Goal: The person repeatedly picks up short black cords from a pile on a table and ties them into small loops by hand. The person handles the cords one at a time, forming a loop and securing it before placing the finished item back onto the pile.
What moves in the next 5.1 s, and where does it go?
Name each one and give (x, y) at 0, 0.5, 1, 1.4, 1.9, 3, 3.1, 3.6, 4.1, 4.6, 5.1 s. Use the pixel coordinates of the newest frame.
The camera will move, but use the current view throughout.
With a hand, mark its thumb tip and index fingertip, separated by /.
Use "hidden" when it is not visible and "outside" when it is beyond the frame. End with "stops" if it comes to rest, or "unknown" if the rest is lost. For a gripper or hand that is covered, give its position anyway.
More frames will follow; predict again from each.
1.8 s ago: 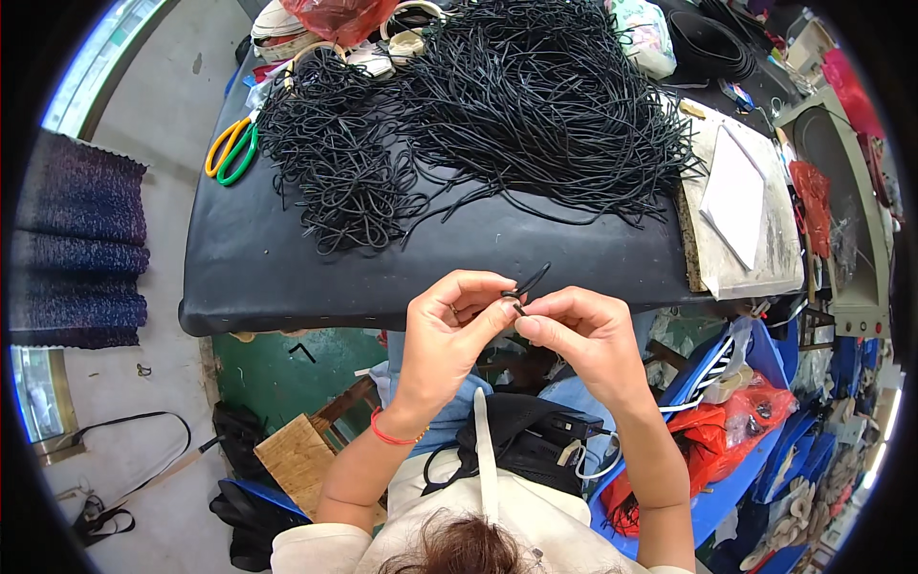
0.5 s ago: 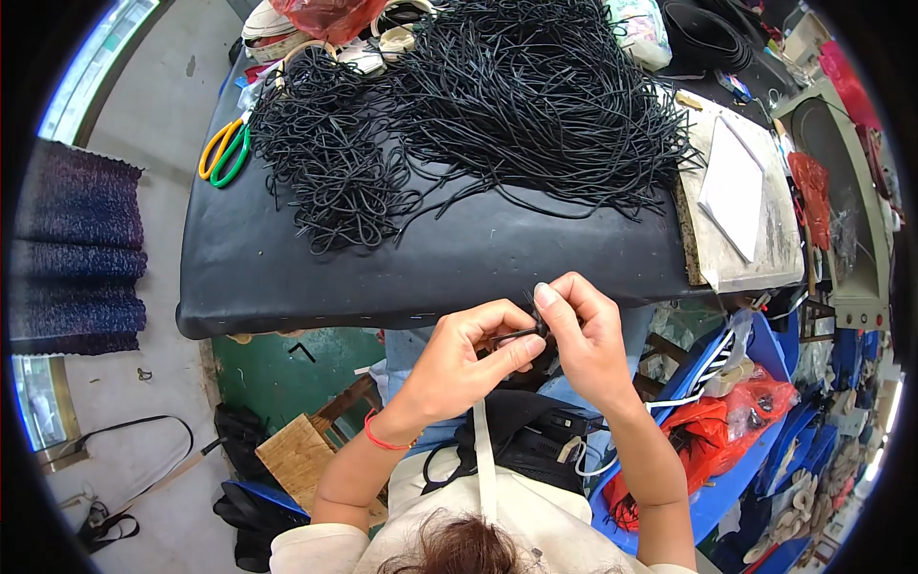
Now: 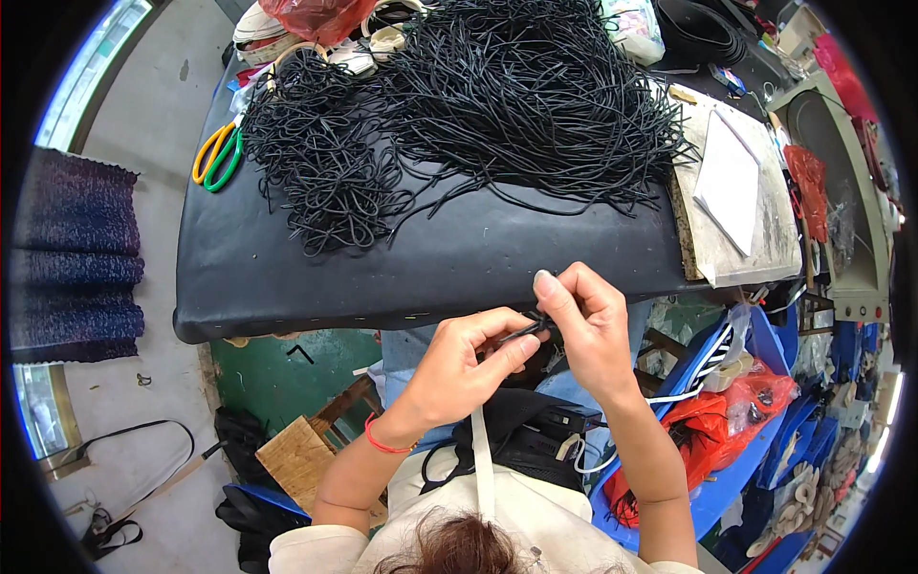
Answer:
short black cord: (539, 326) (529, 303) (521, 291) (520, 291) (542, 329) (312, 203) hidden hidden hidden hidden hidden
short black cord: hidden hidden hidden hidden hidden hidden (507, 191) (524, 273) (492, 262) (486, 256) (514, 279)
left hand: (533, 345)/(539, 338) (523, 322)/(531, 316) (516, 302)/(521, 304) (524, 292)/(538, 286) (532, 322)/(550, 329) (341, 196)/(329, 187) (342, 180)/(315, 152) (491, 294)/(500, 276) (492, 266)/(506, 249) (476, 255)/(495, 257) (510, 284)/(523, 289)
right hand: (539, 279)/(550, 311) (547, 290)/(543, 293) (542, 309)/(528, 292) (554, 310)/(551, 292) (554, 268)/(533, 301) (533, 202)/(538, 202) (524, 202)/(529, 202) (567, 267)/(572, 252) (524, 275)/(525, 259) (548, 288)/(546, 271) (536, 292)/(537, 274)

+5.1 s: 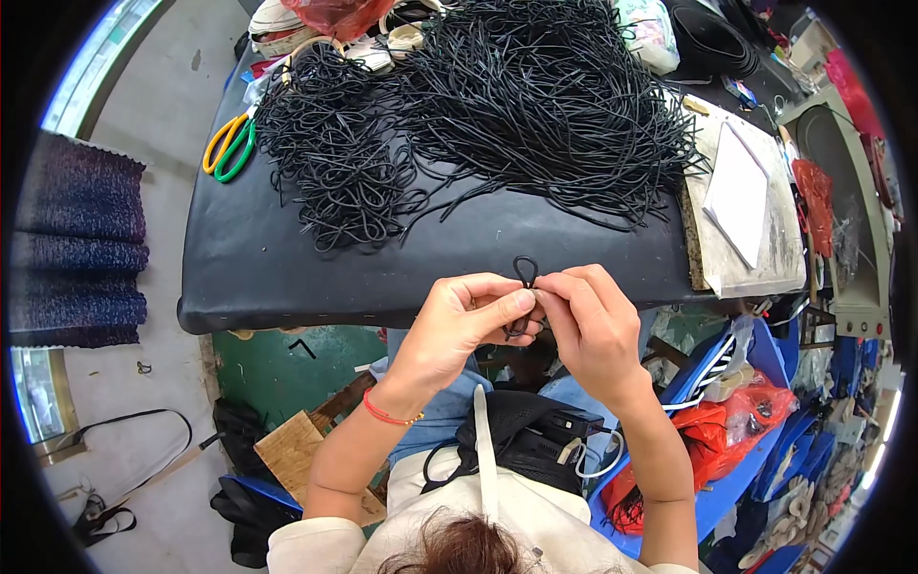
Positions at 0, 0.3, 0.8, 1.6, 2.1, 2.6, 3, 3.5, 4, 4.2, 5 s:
short black cord: (526, 283) (518, 300) (530, 282) (515, 307) (543, 335) (556, 324) (543, 323) (562, 321) (552, 292) stops
left hand: (523, 288)/(534, 293) (510, 286)/(519, 282) (520, 292)/(530, 271) (524, 310)/(513, 281) (549, 343)/(540, 330) (543, 335)/(539, 317) (539, 332)/(530, 320) (549, 338)/(552, 324) (542, 309)/(542, 308) (546, 309)/(543, 304) (538, 299)/(536, 300)
right hand: (548, 296)/(550, 279) (562, 334)/(552, 311) (548, 319)/(538, 302) (534, 299)/(536, 279) (543, 284)/(543, 292) (564, 277)/(560, 281) (552, 290)/(562, 323) (570, 274)/(577, 308) (567, 291)/(564, 292) (562, 302)/(559, 298) (557, 318)/(548, 305)

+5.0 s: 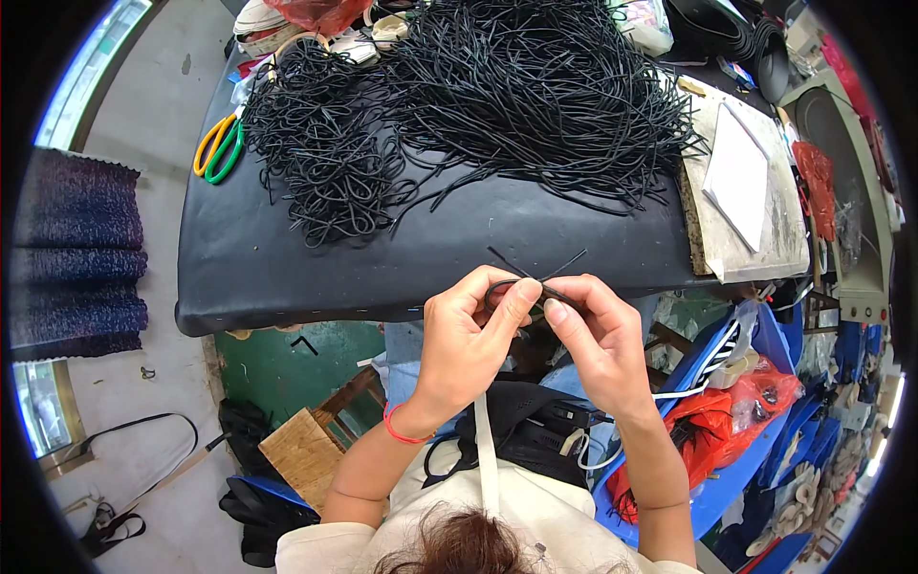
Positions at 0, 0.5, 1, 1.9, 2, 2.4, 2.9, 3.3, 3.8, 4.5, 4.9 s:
short black cord: hidden hidden hidden (507, 268) (516, 263) (484, 239) (500, 253) (498, 243) (489, 252) (528, 304) (521, 277)
left hand: (531, 288)/(530, 289) (541, 304)/(544, 296) (527, 288)/(529, 289) (493, 279)/(496, 264) (484, 292)/(489, 281) (493, 260)/(502, 247) (497, 273)/(505, 255) (498, 269)/(508, 255) (481, 257)/(497, 243) (511, 308)/(520, 294) (499, 283)/(516, 252)
right hand: (551, 307)/(542, 293) (554, 271)/(560, 292) (545, 275)/(547, 292) (544, 271)/(529, 250) (567, 254)/(558, 235) (517, 269)/(508, 245) (520, 275)/(524, 263) (515, 282)/(516, 270) (537, 277)/(529, 256) (553, 278)/(551, 261) (538, 296)/(526, 283)

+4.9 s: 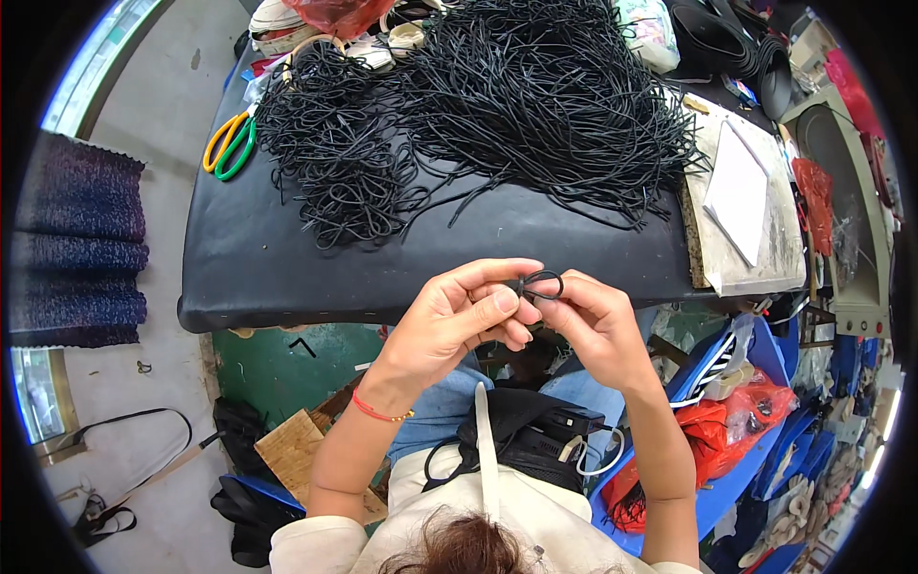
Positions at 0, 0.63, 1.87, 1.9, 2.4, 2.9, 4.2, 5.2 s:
short black cord: (531, 286) (530, 293) (543, 303) (544, 303) (535, 312) (555, 327) (558, 331) (564, 305)
left hand: (510, 290)/(526, 262) (514, 300)/(523, 279) (501, 263)/(514, 255) (508, 273)/(518, 260) (524, 321)/(522, 315) (506, 324)/(510, 316) (556, 340)/(560, 331) (556, 319)/(562, 315)
right hand: (546, 305)/(534, 292) (543, 311)/(545, 309) (561, 286)/(560, 285) (562, 286)/(562, 286) (537, 323)/(542, 314) (568, 305)/(574, 307) (569, 299)/(554, 318) (586, 284)/(572, 288)

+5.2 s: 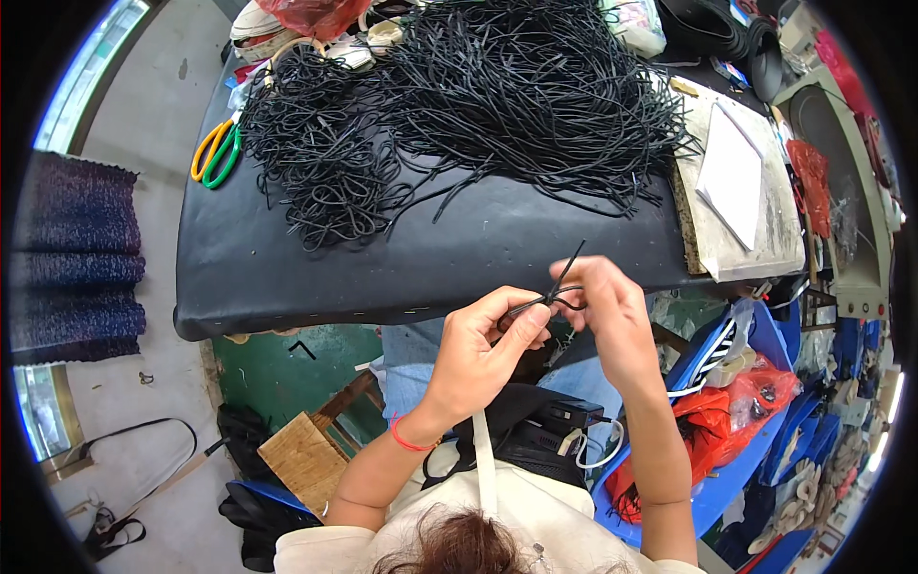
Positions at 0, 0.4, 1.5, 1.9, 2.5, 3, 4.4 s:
short black cord: (551, 297) (542, 298) (521, 284) (552, 302) (551, 324) (548, 305) (549, 331)
left hand: (543, 312)/(549, 307) (533, 305)/(537, 307) (519, 294)/(538, 283) (543, 315)/(546, 309) (538, 337)/(541, 329) (537, 318)/(539, 312) (537, 322)/(553, 323)
right hand: (571, 274)/(559, 279) (556, 315)/(546, 304) (599, 253)/(578, 259) (568, 296)/(560, 307) (562, 296)/(563, 316) (558, 315)/(554, 309) (569, 284)/(545, 299)

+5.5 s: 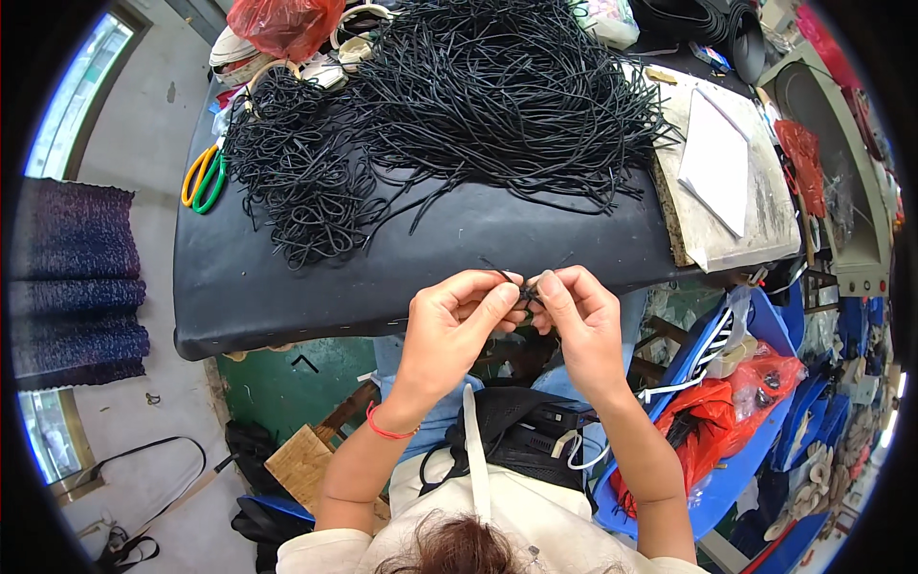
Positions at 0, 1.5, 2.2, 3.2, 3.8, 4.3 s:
short black cord: (526, 293) (498, 284) (512, 293) (515, 310) (517, 397) (536, 319)
left hand: (512, 292)/(518, 282) (485, 287)/(492, 283) (498, 300)/(502, 291) (510, 322)/(510, 313) (490, 376)/(477, 431) (503, 330)/(515, 314)
right hand: (541, 282)/(537, 293) (507, 294)/(507, 282) (532, 281)/(520, 294) (525, 318)/(531, 324) (528, 406)/(537, 422) (567, 316)/(552, 323)

